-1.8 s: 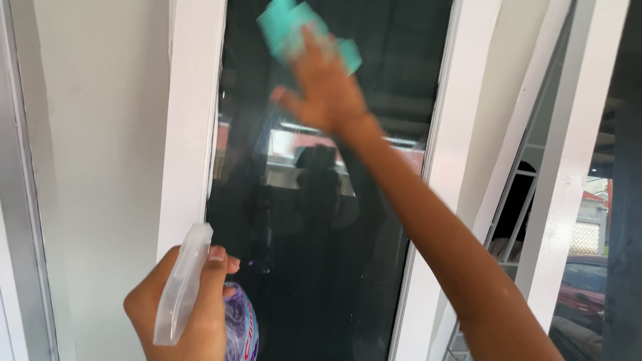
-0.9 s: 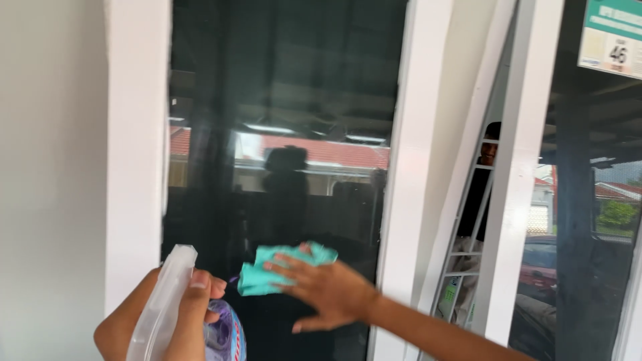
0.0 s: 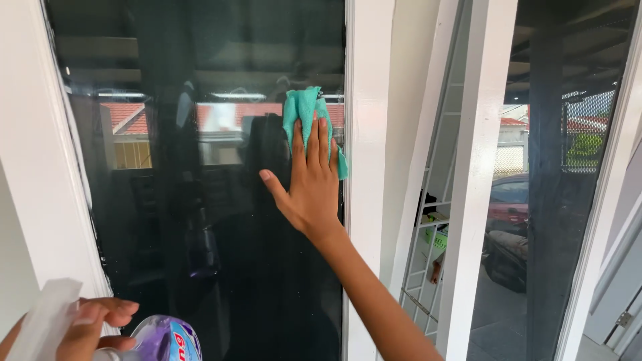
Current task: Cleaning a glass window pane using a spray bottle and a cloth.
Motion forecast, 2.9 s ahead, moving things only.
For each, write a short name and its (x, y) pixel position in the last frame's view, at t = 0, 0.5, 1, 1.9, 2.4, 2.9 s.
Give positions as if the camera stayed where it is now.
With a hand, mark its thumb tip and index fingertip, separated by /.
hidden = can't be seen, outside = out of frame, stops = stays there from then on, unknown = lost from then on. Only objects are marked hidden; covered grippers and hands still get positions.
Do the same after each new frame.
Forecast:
purple spray bottle: (125, 339) outside outside outside outside outside
teal cleaning cloth: (311, 126) (309, 279) (268, 319) outside (195, 231) (229, 306)
left hand: (90, 301)/(106, 306) (97, 326)/(106, 338) (67, 328)/(90, 337) outside (0, 360)/(19, 358) outside/(9, 355)
right hand: (261, 180)/(300, 131) (264, 311)/(299, 275) (229, 344)/(249, 300) outside/(140, 359) (190, 286)/(189, 251) (223, 358)/(233, 317)

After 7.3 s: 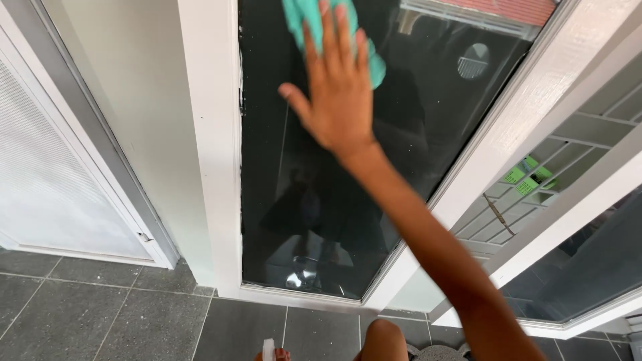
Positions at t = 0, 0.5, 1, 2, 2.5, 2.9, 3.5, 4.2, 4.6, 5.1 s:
purple spray bottle: hidden hidden (328, 299) hidden hidden hidden (144, 187) (158, 35) (175, 47) (232, 151)
teal cleaning cloth: (329, 32) (314, 138) (334, 184) (368, 218) outside hidden hidden hidden hidden hidden
right hand: (278, 95)/(301, 40) (319, 192)/(322, 157) (349, 200)/(356, 154) (377, 267)/(369, 226) (640, 10)/outside unknown

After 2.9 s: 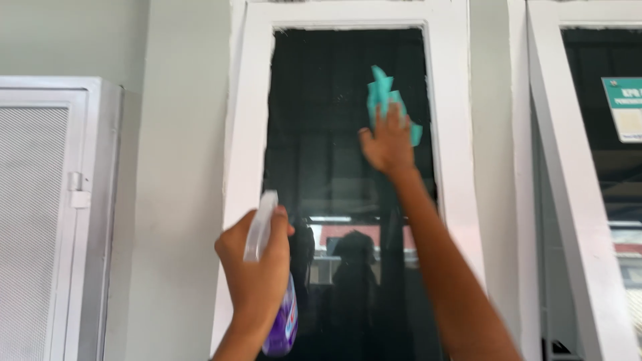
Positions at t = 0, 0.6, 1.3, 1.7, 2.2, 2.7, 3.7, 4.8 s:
purple spray bottle: (278, 286) (268, 276) (266, 262) (264, 271) (278, 292) (289, 347) outside outside
teal cleaning cloth: (390, 105) (422, 79) (392, 76) (305, 122) (301, 172) (312, 260) (362, 320) (392, 344)
left hand: (282, 211)/(290, 232) (260, 218)/(269, 220) (260, 211)/(263, 220) (259, 223)/(260, 229) (272, 244)/(279, 247) (283, 291)/(290, 292) outside outside
right hand: (359, 136)/(374, 109) (387, 102)/(409, 82) (365, 106)/(381, 77) (303, 152)/(307, 125) (301, 210)/(300, 176) (329, 292)/(318, 257) outside/(357, 340) outside/(386, 353)

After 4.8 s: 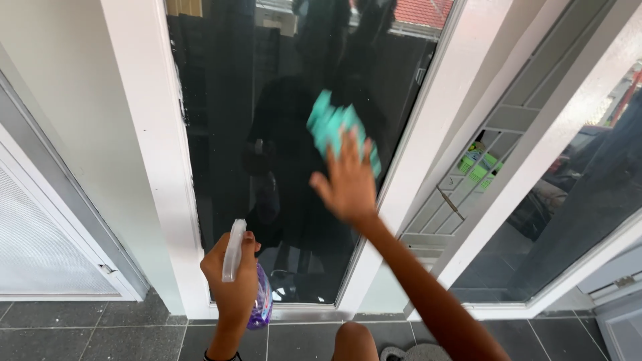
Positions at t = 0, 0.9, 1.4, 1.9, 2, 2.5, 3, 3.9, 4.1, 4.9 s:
purple spray bottle: (253, 281) hidden hidden (216, 261) (218, 246) (291, 227) (283, 234) (238, 265) (236, 263) (191, 285)
teal cleaning cloth: (339, 130) (218, 174) (239, 199) (296, 176) (343, 122) (312, 237) (369, 40) (278, 213) (314, 95) (293, 28)
right hand: (311, 174)/(329, 138) (229, 210)/(213, 170) (249, 234)/(241, 201) (302, 208)/(300, 183) (319, 177)/(327, 150) (298, 265)/(304, 245) (311, 104)/(337, 69) (275, 249)/(266, 213) (297, 160)/(309, 116) (233, 97)/(262, 37)

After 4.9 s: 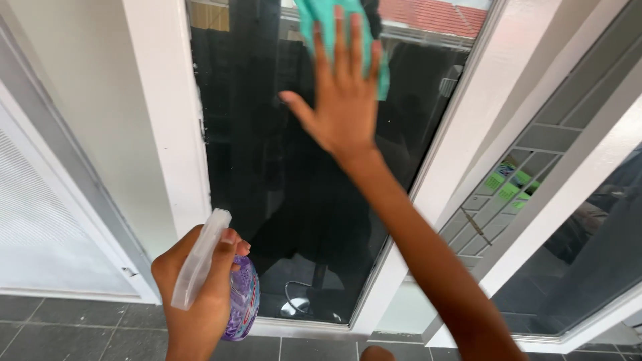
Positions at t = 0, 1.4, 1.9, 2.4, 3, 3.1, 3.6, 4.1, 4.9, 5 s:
purple spray bottle: (231, 283) hidden hidden (232, 315) (245, 301) (253, 307) (236, 299) (243, 297) (207, 320) (203, 320)
teal cleaning cloth: (341, 35) (387, 37) (224, 54) (332, 26) (381, 141) (298, 221) outside outside outside (219, 61)
right hand: (278, 101)/(310, 43) (317, 127)/(350, 69) (185, 124)/(226, 69) (238, 71)/(287, 42) (324, 189)/(349, 162) (309, 235)/(315, 207) (420, 13)/outside (481, 36)/outside (232, 30)/outside (222, 146)/(213, 93)

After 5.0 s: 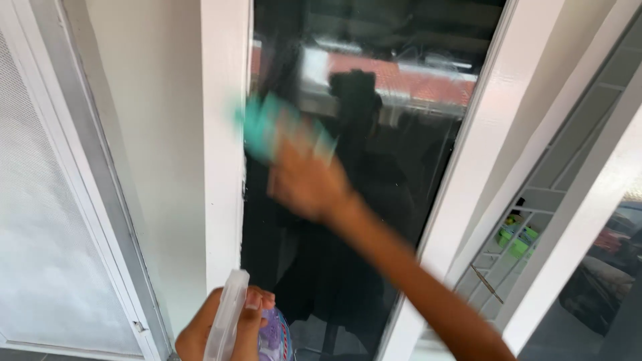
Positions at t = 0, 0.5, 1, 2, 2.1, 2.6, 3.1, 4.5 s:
purple spray bottle: (257, 329) (259, 330) (269, 329) (292, 326) (294, 326) (329, 297) (264, 273) (228, 284)
teal cleaning cloth: (279, 130) (330, 27) (324, 212) (405, 100) (377, 143) (374, 266) (394, 13) (451, 167)
left hand: (260, 303)/(255, 289) (259, 293)/(252, 291) (272, 293)/(267, 294) unknown
right hand: (274, 191)/(272, 151) (303, 104)/(311, 60) (333, 253)/(318, 217) (362, 159)/(388, 118) (347, 200)/(366, 163) (355, 305)/(369, 275) (321, 86)/(347, 66) (373, 173)/(418, 161)

